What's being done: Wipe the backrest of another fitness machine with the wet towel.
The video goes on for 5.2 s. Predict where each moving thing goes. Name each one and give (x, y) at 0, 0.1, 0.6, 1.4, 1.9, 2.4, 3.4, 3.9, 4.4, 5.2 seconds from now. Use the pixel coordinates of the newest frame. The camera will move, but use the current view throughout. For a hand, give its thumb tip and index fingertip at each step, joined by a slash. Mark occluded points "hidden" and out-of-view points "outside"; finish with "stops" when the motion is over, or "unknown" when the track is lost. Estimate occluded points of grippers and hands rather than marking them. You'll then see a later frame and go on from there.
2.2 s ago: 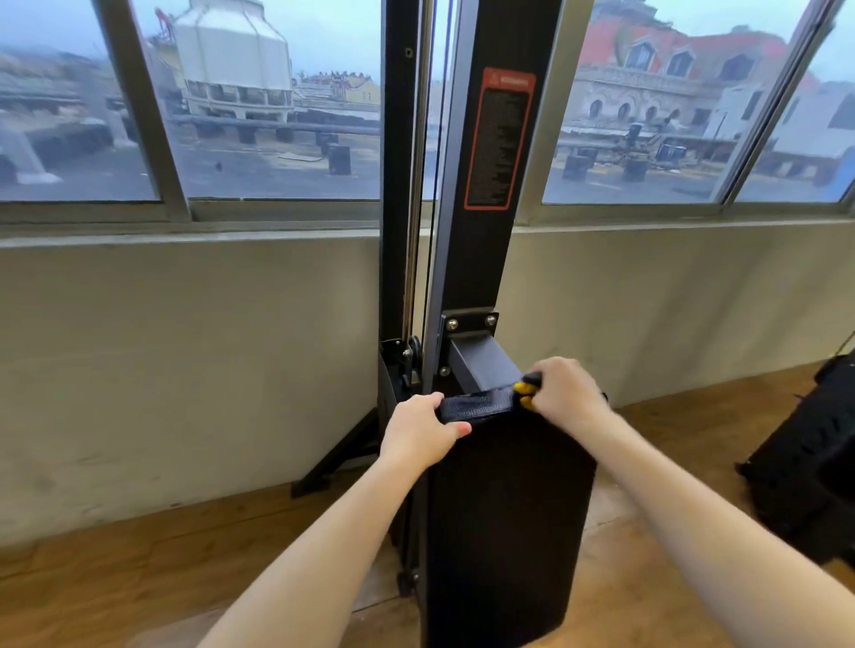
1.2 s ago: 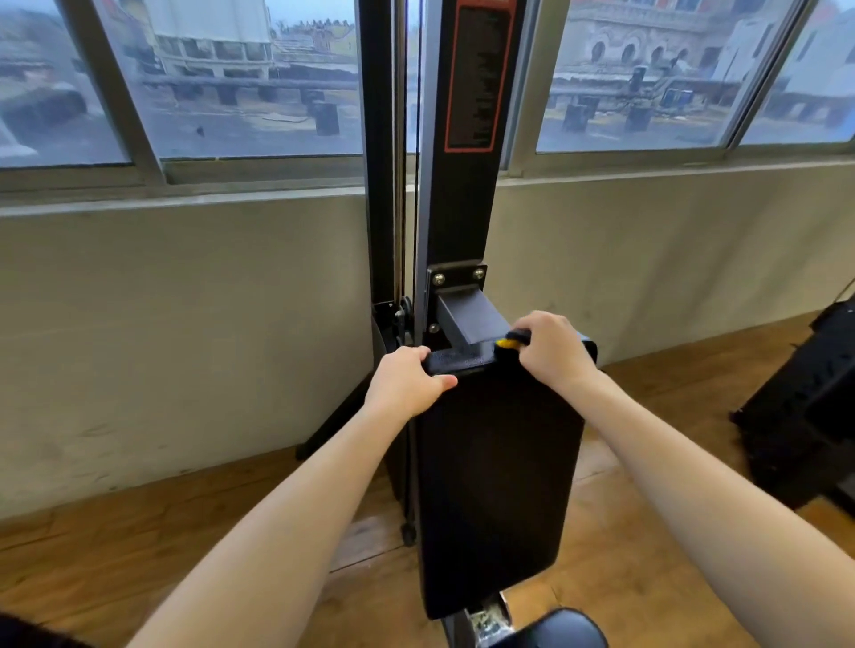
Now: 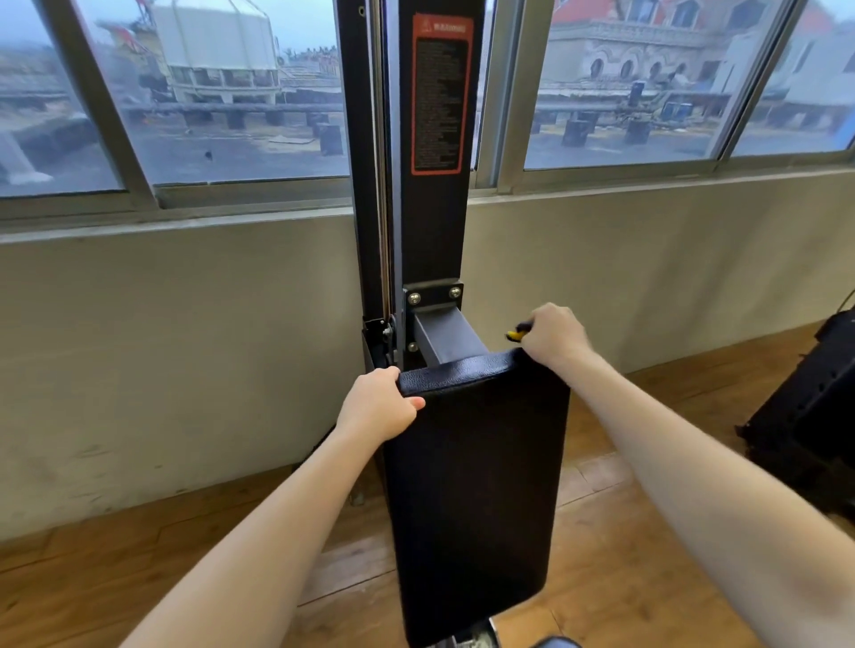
black and yellow towel: (518, 331) (456, 345) (501, 335) (575, 376) (573, 365) (586, 402) (568, 418) (578, 406) (562, 486) (567, 428)
left hand: (418, 394)/(404, 382) (418, 396)/(406, 385) (450, 387)/(441, 356) (567, 351)/(558, 347) (555, 345)/(553, 351) (561, 347)/(556, 351) (560, 345)/(552, 355) (560, 346)/(553, 352) (557, 344)/(549, 353) (567, 348)/(547, 355)
right hand: (523, 331)/(518, 328) (461, 347)/(454, 341) (501, 343)/(491, 338) (566, 371)/(561, 361) (565, 360)/(558, 350) (610, 376)/(577, 371) (568, 409)/(566, 400) (580, 384)/(575, 377) (563, 475)/(556, 478) (565, 422)/(561, 412)

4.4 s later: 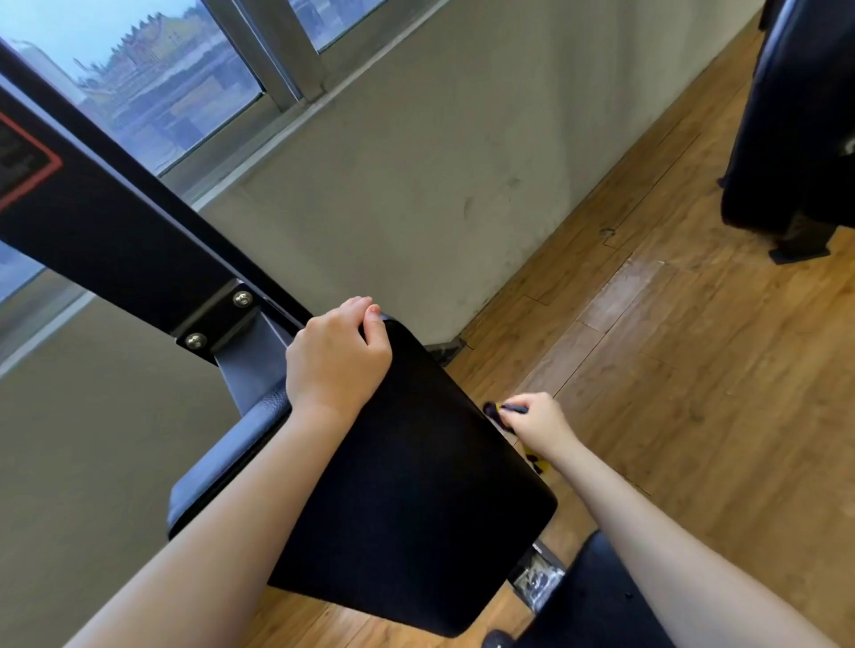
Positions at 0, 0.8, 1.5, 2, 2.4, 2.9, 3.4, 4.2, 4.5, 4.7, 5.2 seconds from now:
black and yellow towel: (505, 422) (460, 374) (473, 387) (498, 419) (554, 491) (564, 503) (542, 478) (500, 429) (534, 468) (535, 465) (407, 321)
left hand: (362, 305)/(372, 313) (370, 307)/(371, 317) (407, 319)/(370, 304) (404, 321)/(367, 303) (404, 319)/(367, 300) (404, 318)/(368, 299) (403, 320)/(370, 299) (401, 320)/(369, 298) (400, 318)/(367, 297) (401, 319)/(369, 301) (371, 315)/(377, 315)
right hand: (500, 410)/(496, 415) (456, 367)/(443, 360) (461, 383)/(448, 380) (491, 411)/(477, 407) (551, 483)/(541, 479) (554, 485)/(551, 489) (537, 467)/(522, 462) (493, 415)/(477, 408) (538, 469)/(523, 464) (531, 455)/(526, 452) (401, 316)/(387, 303)

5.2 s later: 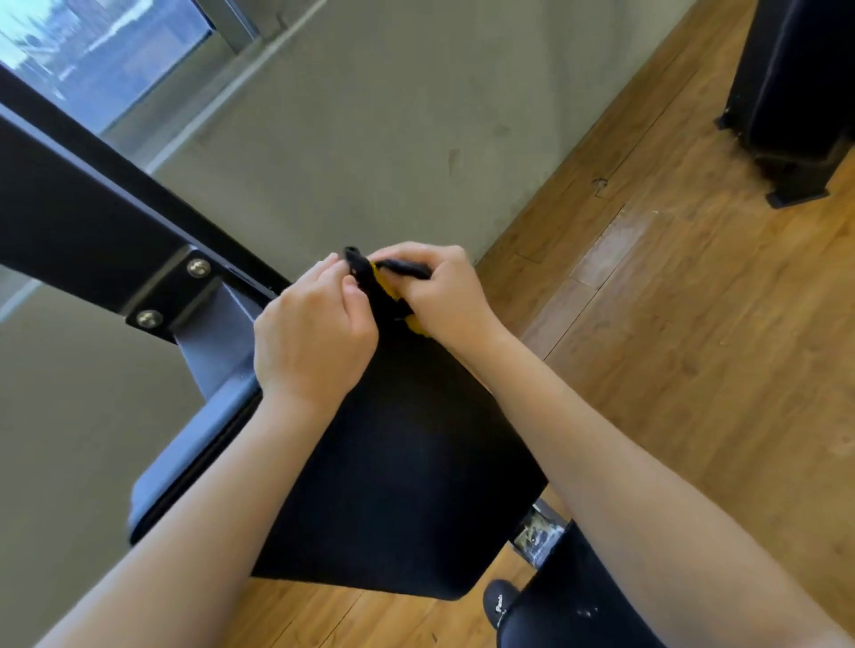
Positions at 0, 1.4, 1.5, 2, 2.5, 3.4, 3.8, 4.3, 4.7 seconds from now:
black and yellow towel: (387, 283) (523, 414) (502, 392) (515, 404) (230, 522) (219, 557) (111, 525) (163, 551) (238, 539)
left hand: (343, 278)/(353, 278) (350, 278)/(348, 265) (351, 278)/(351, 268) (351, 281)/(354, 286) (289, 515)/(229, 445) (224, 560)/(221, 540) (125, 538)/(98, 518) (171, 560)/(161, 541) (249, 557)/(235, 538)
right hand: (380, 278)/(363, 263) (513, 409)/(502, 411) (492, 382)/(479, 384) (503, 381)/(490, 379) (181, 503)/(166, 481) (160, 492)/(153, 484) (155, 495)/(155, 491) (126, 515)/(147, 491) (138, 507)/(142, 489)

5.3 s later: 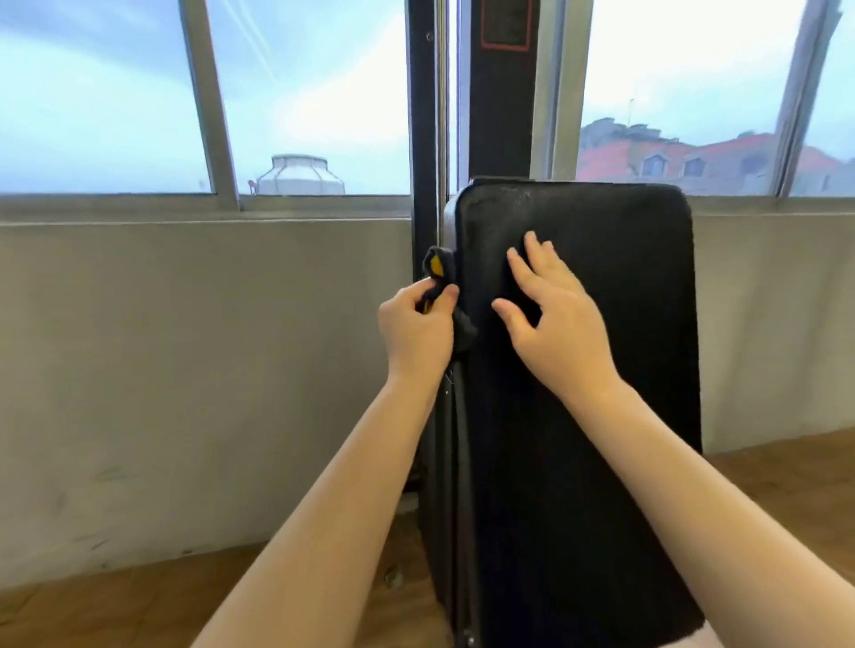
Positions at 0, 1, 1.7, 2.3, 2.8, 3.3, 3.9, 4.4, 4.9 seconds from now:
black and yellow towel: (444, 289) (449, 386) (439, 386) (463, 460) (461, 441) (471, 491) (460, 554) outside (474, 547)
left hand: (449, 287)/(454, 282) (450, 390)/(462, 378) (442, 378)/(433, 359) (475, 473)/(460, 434) (462, 444)/(458, 417) (474, 499)/(464, 458) (447, 544)/(450, 504) outside/(467, 596) (474, 533)/(497, 509)
right hand: (498, 296)/(512, 240) (495, 320)/(503, 269) (509, 371)/(512, 321) (508, 412)/(516, 361) (515, 455)/(519, 412) (524, 463)/(524, 408) (522, 464)/(522, 412) stops

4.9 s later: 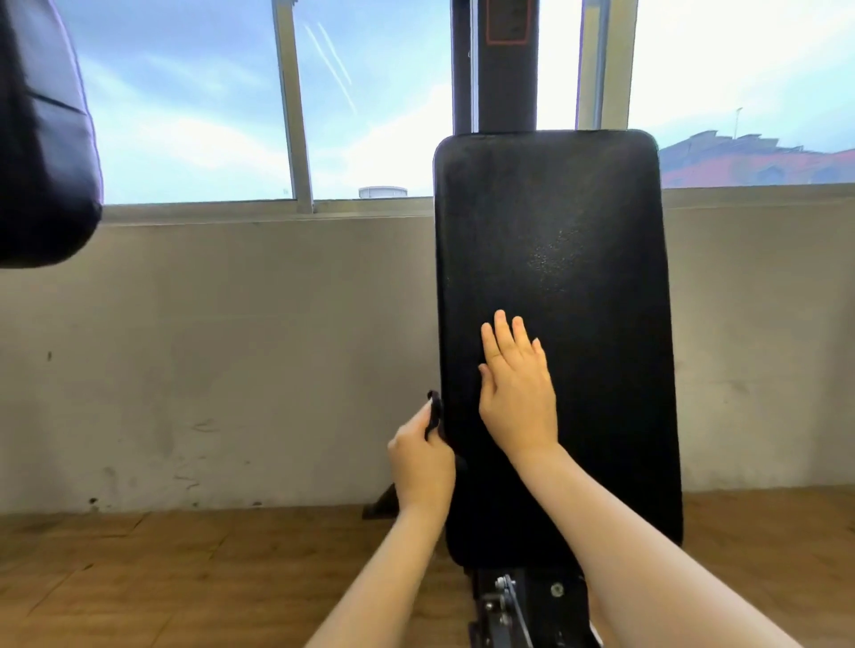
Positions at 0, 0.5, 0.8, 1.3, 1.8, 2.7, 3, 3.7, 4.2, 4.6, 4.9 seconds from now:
black and yellow towel: (438, 425) (432, 336) (445, 467) (445, 386) (448, 554) (449, 623) (481, 584) (494, 594) (470, 579) (537, 584) (472, 586)
left hand: (440, 415)/(460, 397) (414, 326)/(434, 306) (429, 459)/(455, 429) (432, 377)/(453, 361) (425, 528)/(437, 493) (435, 601)/(447, 566) (449, 581)/(435, 535) (463, 575)/(448, 535) (447, 558)/(442, 527) (452, 564)/(444, 525) (450, 567)/(443, 527)
right hand: (486, 373)/(490, 329) (492, 366)/(489, 321) (493, 372)/(489, 326) (494, 363)/(491, 314) (496, 367)/(491, 319) (437, 616)/(432, 616) (493, 586)/(491, 576) (491, 587)/(495, 567) (470, 565)/(471, 559) (530, 573)/(533, 554) (466, 577)/(462, 562)

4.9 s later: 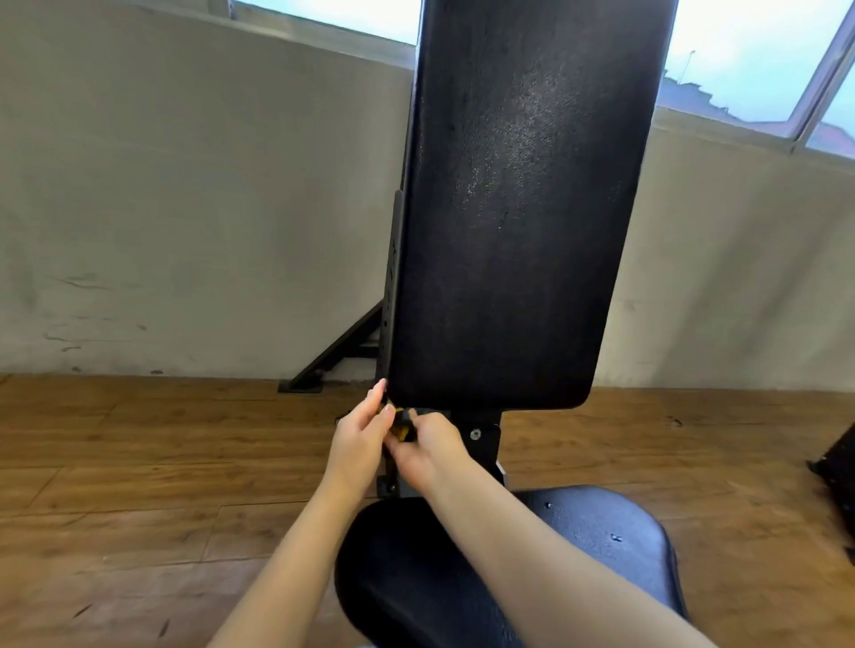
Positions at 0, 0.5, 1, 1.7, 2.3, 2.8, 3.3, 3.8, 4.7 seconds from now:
black and yellow towel: (405, 426) (386, 411) (479, 431) (549, 424) (594, 389) (568, 424) (561, 421) (535, 153) (500, 262)
left hand: (389, 406)/(383, 375) (379, 407)/(379, 377) (382, 406)/(380, 376) (384, 418)/(381, 382) (389, 421)/(384, 382) (389, 428)/(382, 384) (386, 421)/(384, 382) (391, 425)/(383, 383) (388, 415)/(378, 378)
right hand: (401, 418)/(396, 407) (391, 415)/(384, 403) (495, 433)/(489, 421) (558, 408)/(556, 415) (596, 346)/(590, 348) (575, 404)/(569, 393) (578, 398)/(586, 395) (497, 181)/(501, 147) (491, 301)/(465, 265)

